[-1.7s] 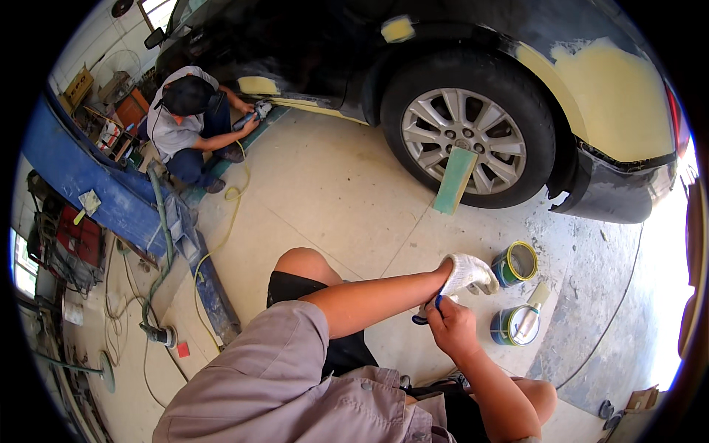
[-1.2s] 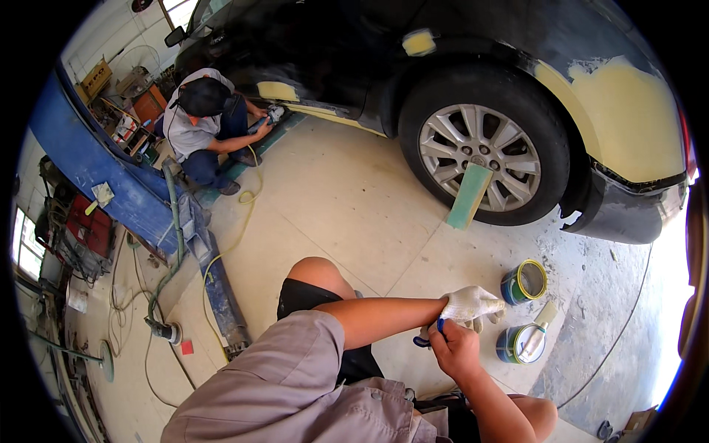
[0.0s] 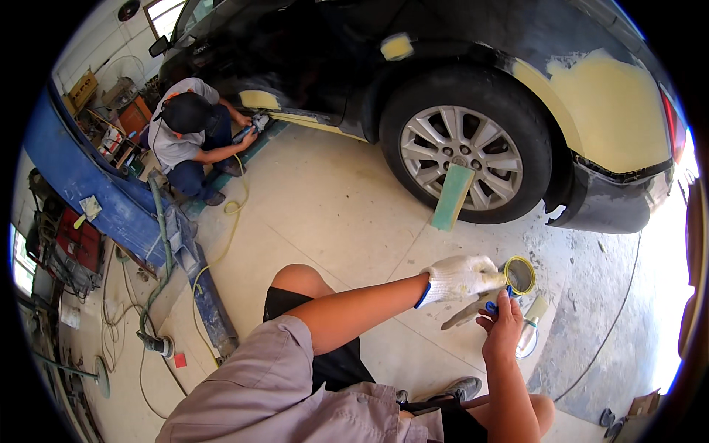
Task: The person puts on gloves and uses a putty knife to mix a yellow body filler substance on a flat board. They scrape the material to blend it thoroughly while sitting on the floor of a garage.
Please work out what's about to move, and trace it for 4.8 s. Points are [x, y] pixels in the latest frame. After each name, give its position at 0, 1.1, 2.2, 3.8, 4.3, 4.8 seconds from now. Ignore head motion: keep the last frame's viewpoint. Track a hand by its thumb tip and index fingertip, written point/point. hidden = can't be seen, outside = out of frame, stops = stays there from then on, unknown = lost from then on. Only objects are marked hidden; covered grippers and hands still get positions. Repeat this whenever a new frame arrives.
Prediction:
left hand: [500, 282]/[490, 282] [487, 313]/[478, 320] [475, 314]/[459, 325] [476, 364]/[470, 356] [474, 384]/[468, 377] [471, 381]/[475, 373]
right hand: [505, 292]/[495, 296] [507, 292]/[493, 303] [484, 308]/[490, 310] [482, 283]/[465, 291] [461, 300]/[473, 275] [491, 301]/[494, 279]

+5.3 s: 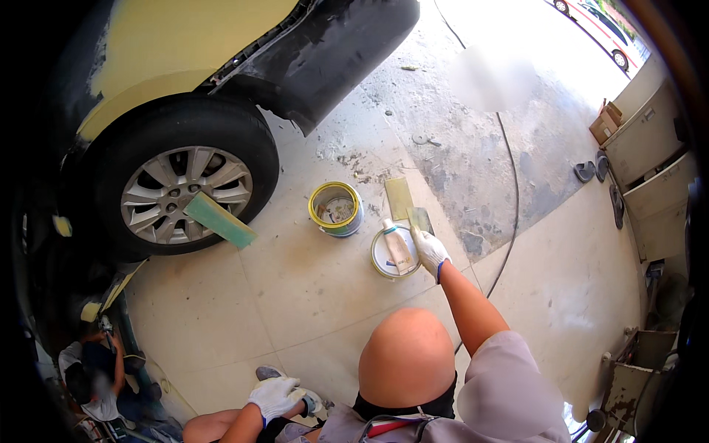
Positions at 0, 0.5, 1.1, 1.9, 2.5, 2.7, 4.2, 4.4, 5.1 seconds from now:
yellow rectangular mixing board: [399, 198] [403, 192] [443, 227] [307, 182] [211, 329] [198, 345] [205, 340] [217, 347] [220, 357]
flat metal putty knife: [421, 224] [431, 224] [439, 261] [334, 283] [187, 323] [183, 333] [220, 396] [208, 305] [192, 303]
left hand: [305, 392]/[298, 385] [297, 384]/[293, 378] [303, 385]/[301, 380] [301, 356]/[298, 320] [184, 336]/[192, 301] [189, 335]/[194, 304] [196, 337]/[192, 301] [202, 339]/[207, 310] [216, 348]/[218, 326]
right hand: [414, 228]/[416, 237] [397, 206]/[415, 188] [439, 233]/[452, 226] [323, 180]/[327, 170] [209, 311]/[208, 295] [201, 331]/[188, 292] [251, 368]/[220, 363] [248, 316]/[224, 298] [227, 316]/[204, 297]

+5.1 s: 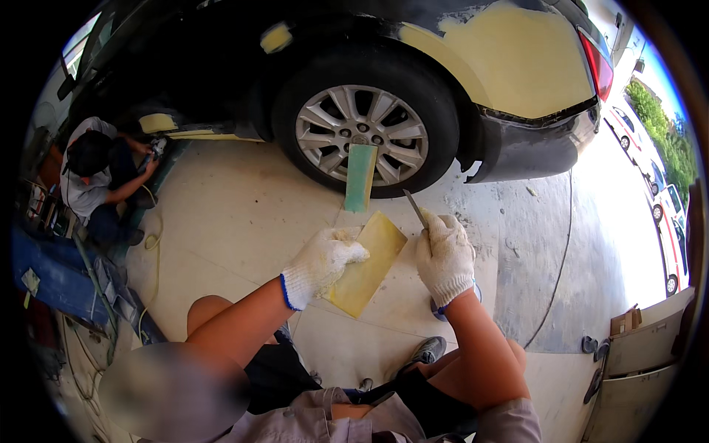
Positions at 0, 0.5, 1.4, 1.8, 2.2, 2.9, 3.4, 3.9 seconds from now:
yellow rectangular mixing board: [366, 265] [359, 253] [353, 238] [348, 224] [346, 244] [372, 256] [337, 204] [344, 213]
flat metal putty knife: [418, 212] [444, 213] [398, 256] [391, 234] [409, 226] [436, 213] [413, 224] [437, 211]
left hand: [364, 256]/[374, 243] [357, 252]/[369, 234] [335, 220]/[356, 219] [325, 208]/[334, 202] [334, 217]/[347, 214] [353, 218]/[375, 251] [335, 213]/[340, 204] [341, 231]/[351, 212]
right hand: [415, 241]/[412, 216] [445, 224]/[440, 215] [402, 243]/[393, 259] [409, 258]/[403, 246] [424, 257]/[417, 237] [430, 227]/[426, 218] [422, 248]/[423, 223] [437, 241]/[434, 220]

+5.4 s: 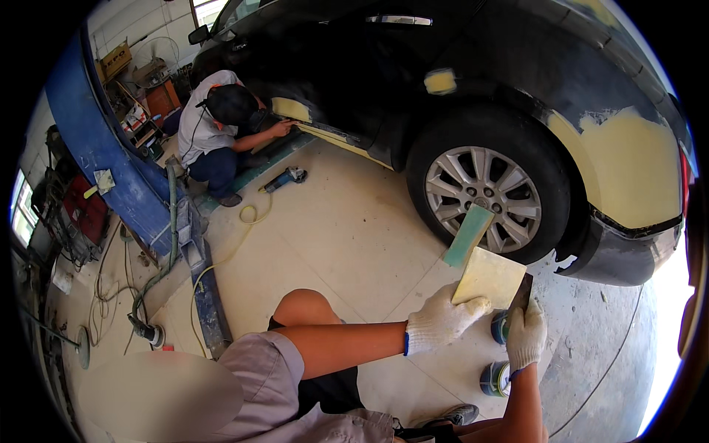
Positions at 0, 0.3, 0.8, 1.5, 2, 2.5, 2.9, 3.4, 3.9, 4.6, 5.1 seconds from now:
yellow rectangular mixing board: [490, 279] [484, 288] [484, 311] [484, 327] [483, 310] [479, 321] [482, 331] [475, 287] [480, 304] [478, 309] [479, 311]
flat metal putty knife: [521, 298] [524, 302] [523, 314] [522, 331] [531, 317] [528, 317] [523, 322] [484, 349] hidden hidden [514, 332]
left hand: [486, 306]/[490, 294] [475, 280]/[486, 269] [482, 296]/[494, 293] [488, 325]/[497, 324] [487, 299]/[495, 302] [490, 301]/[494, 311] [493, 309]/[499, 319] [472, 263]/[486, 266] [481, 277]/[496, 282] [483, 285]/[496, 289] [484, 288]/[496, 295]
right hand: [523, 312]/[527, 296] [516, 316]/[510, 310] [489, 329]/[486, 328] [534, 321]/[519, 308] [540, 320]/[542, 292] [536, 322]/[536, 303] [518, 329]/[519, 315] [497, 332]/[497, 319] [515, 332]/[512, 311] [516, 331]/[515, 307] [528, 323]/[521, 305]

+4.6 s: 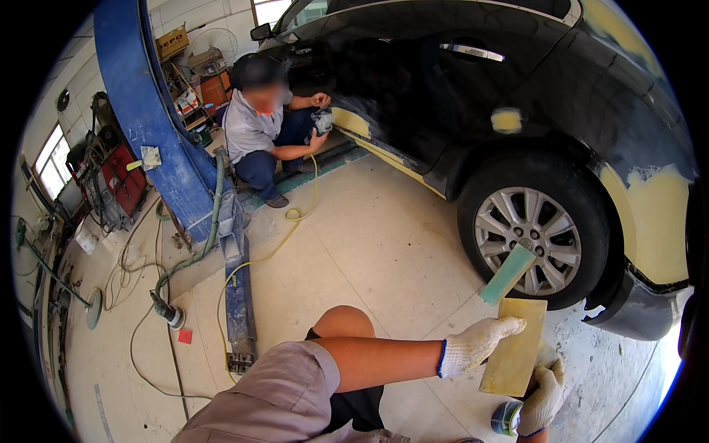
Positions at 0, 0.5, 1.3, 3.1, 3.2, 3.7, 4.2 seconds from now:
yellow rectangular mixing board: [513, 347] [512, 349] [508, 400] [502, 400] stops
flat metal putty knife: hidden [540, 372] [559, 377] [550, 373] stops
left hand: [521, 325]/[531, 330] [521, 328]/[530, 335] [529, 378]/[531, 379] [521, 378]/[521, 382] stops
right hand: [541, 372]/[544, 349] [554, 365]/[550, 348] [573, 360]/[554, 341] [562, 354]/[539, 347] stops

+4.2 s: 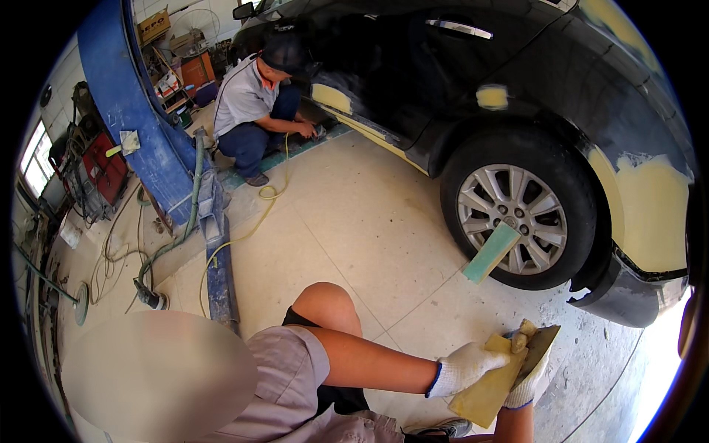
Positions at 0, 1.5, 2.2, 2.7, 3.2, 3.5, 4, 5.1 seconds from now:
yellow rectangular mixing board: [487, 381] [491, 302] [464, 341] [483, 340] [487, 312] [487, 350] [488, 295] [493, 313]
flat metal putty knife: [535, 356] [521, 348] [530, 324] [530, 349] [504, 354] [532, 344] [493, 366] [534, 331]
left hand: [507, 358]/[509, 361] [495, 270]/[498, 273] [497, 309]/[491, 322] [505, 302]/[511, 318] [493, 267]/[508, 280] [495, 304]/[504, 314] [482, 255]/[499, 265] [490, 280]/[498, 286]
right hand: [550, 334]/[525, 327] [528, 341]/[527, 335] [525, 341]/[526, 321] [543, 343]/[541, 332] [509, 347]/[508, 340] [549, 335]/[533, 327] [510, 338]/[501, 333] [525, 344]/[530, 329]

